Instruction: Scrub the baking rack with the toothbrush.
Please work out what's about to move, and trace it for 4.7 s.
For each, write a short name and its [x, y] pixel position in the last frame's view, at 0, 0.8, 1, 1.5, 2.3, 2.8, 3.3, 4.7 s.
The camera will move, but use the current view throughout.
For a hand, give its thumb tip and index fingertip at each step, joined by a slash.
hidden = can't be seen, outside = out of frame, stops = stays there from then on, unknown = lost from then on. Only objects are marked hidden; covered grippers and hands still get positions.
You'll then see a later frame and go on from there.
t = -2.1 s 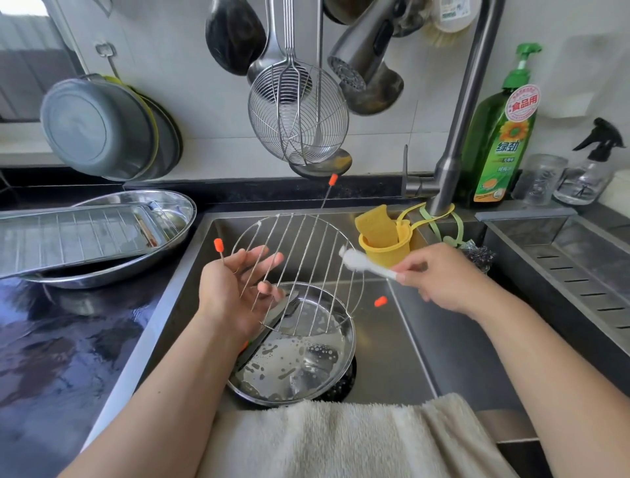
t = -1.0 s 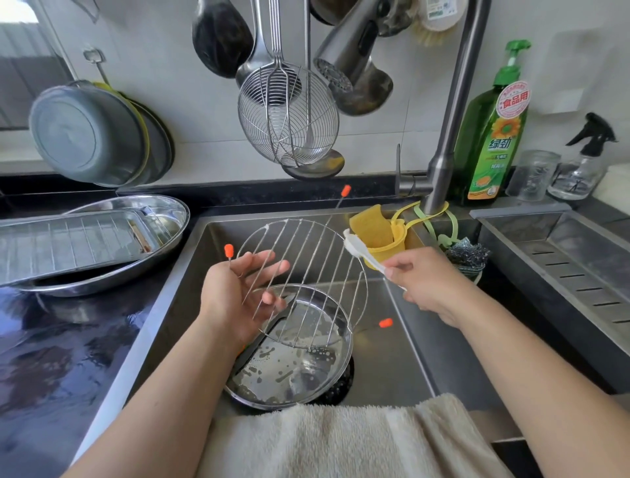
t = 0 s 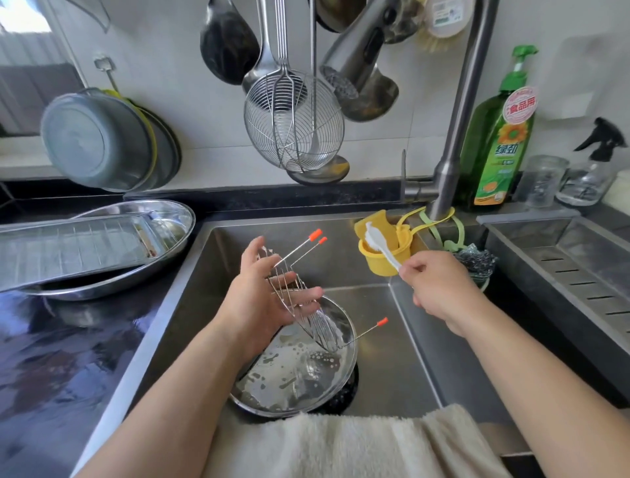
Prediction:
white toothbrush: [388, 254] [366, 271] [372, 266] [347, 270] [362, 259] [361, 261] [294, 264] [219, 219]
round wire rack with orange-tipped legs: [300, 301] [310, 336] [310, 335] [311, 292] [315, 306] [361, 338] stops
rectangular wire baking rack: [64, 248] [64, 248] [64, 248] [64, 248] [64, 248] [64, 248] [64, 248] outside
left hand: [280, 258]/[270, 235] [276, 316]/[298, 304] [275, 317]/[279, 317] [259, 265]/[274, 272] [264, 281]/[280, 282] [307, 354]/[307, 366] [252, 311]/[261, 323] outside
right hand: [405, 268]/[398, 279] [384, 281]/[378, 288] [390, 277]/[383, 288] [361, 281]/[342, 253] [384, 268]/[361, 249] [381, 268]/[361, 247] [316, 273]/[297, 265] [251, 242]/[236, 252]

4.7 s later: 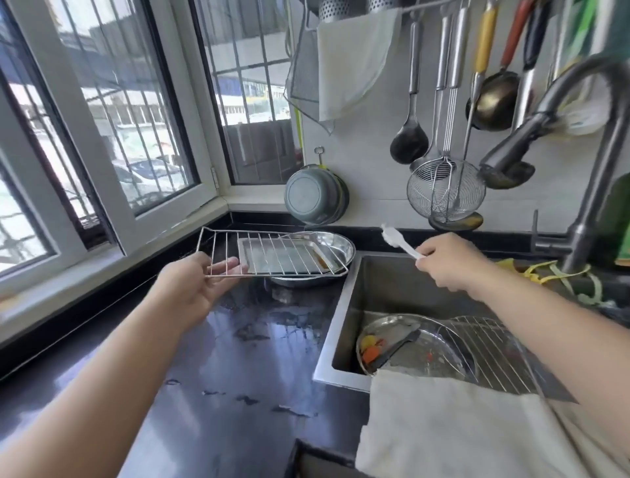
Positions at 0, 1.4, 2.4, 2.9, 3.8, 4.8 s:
white toothbrush: [407, 247] [461, 281] [453, 274] [459, 274] [463, 278] [448, 290]
rectangular wire baking rack: [271, 253] [449, 324] [448, 328] [451, 319] [450, 321] [443, 313]
left hand: [213, 262]/[217, 262] [397, 276]/[427, 281] [424, 302]/[439, 285] [423, 295]/[437, 281] [419, 297]/[437, 282] [397, 273]/[424, 276]
right hand: [424, 264]/[414, 268] [474, 298]/[458, 268] [466, 288]/[452, 261] [468, 285]/[467, 296] [478, 284]/[481, 308] [459, 293]/[469, 317]

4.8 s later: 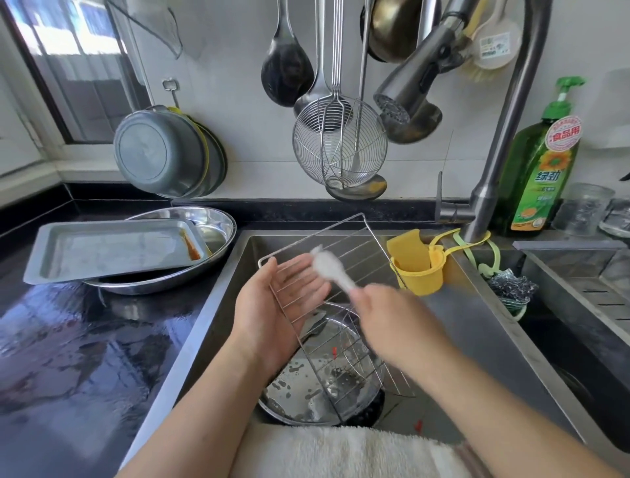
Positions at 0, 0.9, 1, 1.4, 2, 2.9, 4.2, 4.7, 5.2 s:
white toothbrush: [344, 281] [317, 327] [326, 311] [377, 262] [332, 320] [379, 244] [396, 286] [396, 293] [411, 274]
rectangular wire baking rack: [343, 306] [338, 288] [336, 281] [330, 283] [316, 281] [334, 297] [355, 322] [347, 324] [355, 307]
left hand: [277, 264]/[314, 263] [251, 262]/[297, 261] [247, 262]/[291, 259] [246, 263]/[289, 260] [234, 266]/[277, 263] [282, 255]/[273, 288] [301, 280]/[306, 288] [288, 295]/[301, 309] [297, 294]/[314, 297]
right hand: [356, 283]/[369, 315] [326, 324]/[354, 355] [341, 306]/[364, 335] [385, 269]/[398, 301] [349, 313]/[377, 342] [385, 267]/[373, 284] [404, 303]/[400, 316] [409, 315]/[407, 322] [417, 299]/[411, 312]

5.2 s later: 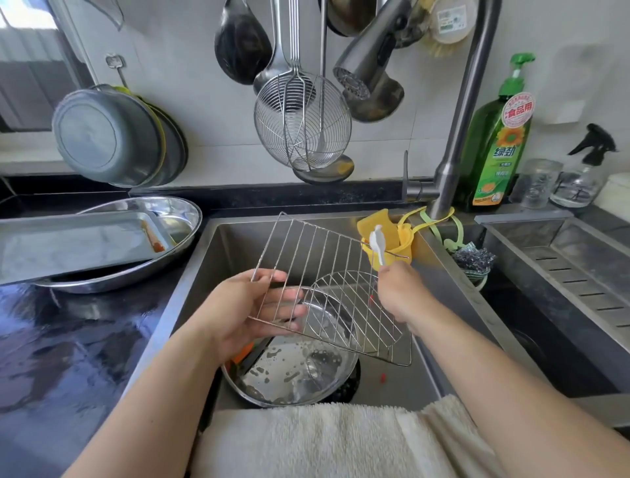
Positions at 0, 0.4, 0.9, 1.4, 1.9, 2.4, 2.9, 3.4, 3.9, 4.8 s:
white toothbrush: [380, 252] [365, 257] [349, 277] [377, 271] [362, 309] [361, 311] [342, 283] [330, 285] [312, 291] [338, 273]
rectangular wire baking rack: [327, 288] [334, 302] [321, 277] [296, 266] [275, 264] [280, 262] [278, 253] [275, 253] [283, 255] [283, 252]
left hand: [268, 280]/[286, 281] [286, 278]/[298, 288] [261, 272]/[270, 279] [230, 277]/[239, 277] [222, 280]/[227, 277] [228, 282]/[228, 278] [227, 279]/[230, 271] [225, 279]/[227, 273] [233, 277]/[238, 273] [228, 278]/[229, 270]
right hand: [387, 277]/[382, 288] [377, 272]/[376, 278] [366, 289]/[365, 304] [391, 295]/[392, 295] [402, 334]/[389, 332] [403, 334]/[392, 330] [355, 290]/[361, 308] [342, 298]/[352, 318] [324, 306]/[339, 325] [352, 283]/[365, 301]

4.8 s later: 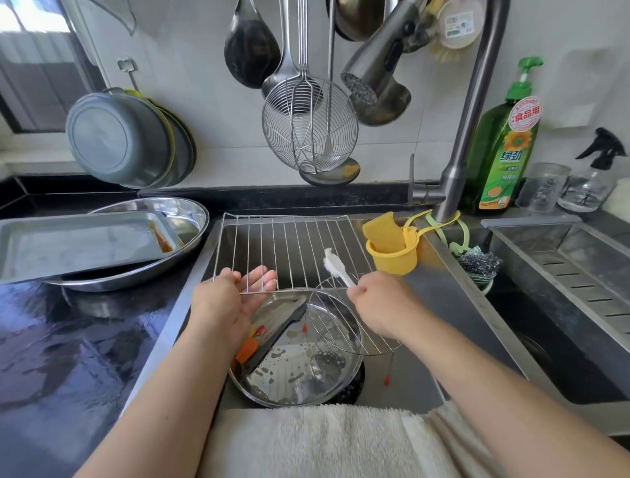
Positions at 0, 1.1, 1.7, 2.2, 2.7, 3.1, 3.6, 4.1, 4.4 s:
white toothbrush: [344, 275] [385, 266] [364, 333] [371, 342] [373, 310] [317, 295] [364, 264] [374, 273] [390, 265]
rectangular wire baking rack: [289, 253] [300, 278] [295, 270] [288, 265] [282, 261] [289, 252] [295, 250] [294, 251] [307, 279]
left hand: [234, 279]/[236, 270] [236, 264]/[241, 273] [223, 265]/[230, 273] [216, 262]/[225, 270] [216, 265]/[225, 269] [238, 277]/[243, 270] [261, 286]/[260, 272] [258, 293]/[254, 273] [251, 290]/[257, 275]
right hand: [357, 285]/[370, 303] [395, 272]/[408, 291] [386, 338]/[394, 351] [396, 348]/[401, 358] [394, 326]/[402, 338] [327, 307]/[346, 327] [382, 277]/[381, 298] [381, 286]/[382, 306] [407, 280]/[403, 296]

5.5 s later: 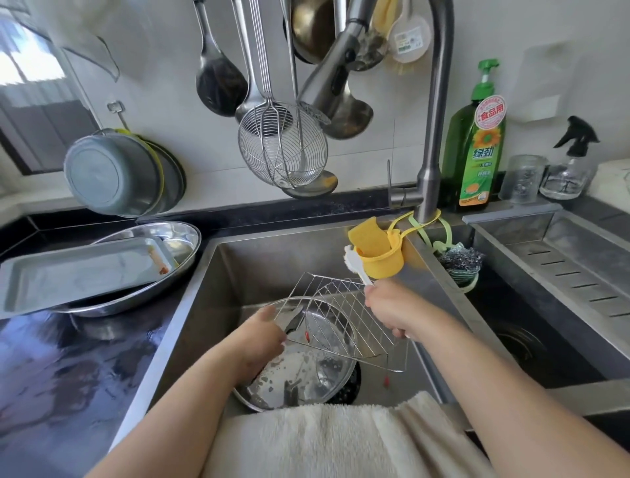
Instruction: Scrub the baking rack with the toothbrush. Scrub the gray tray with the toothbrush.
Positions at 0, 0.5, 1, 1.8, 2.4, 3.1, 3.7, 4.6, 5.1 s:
white toothbrush: [360, 271] [281, 275] [189, 274] [320, 245] [372, 257] [358, 252] [361, 263] [281, 250] [341, 242]
gray rectangular baking tray: [87, 273] [87, 273] [78, 273] [108, 275] [239, 280] [266, 286] [292, 289] [297, 299] [300, 304]
left hand: [278, 342]/[274, 314] [208, 306]/[220, 294] [3, 306]/[12, 315] [18, 350]/[32, 352] [126, 308]/[152, 313] [193, 292]/[183, 279] [220, 278]/[224, 268] [221, 265]/[228, 257] [222, 263]/[228, 254]
right hand: [376, 292]/[371, 299] [301, 283]/[306, 297] [209, 288]/[215, 302] [333, 268]/[340, 290] [387, 282]/[386, 303] [359, 269]/[354, 278] [356, 285]/[357, 299] [303, 259]/[278, 234] [360, 250]/[340, 227]

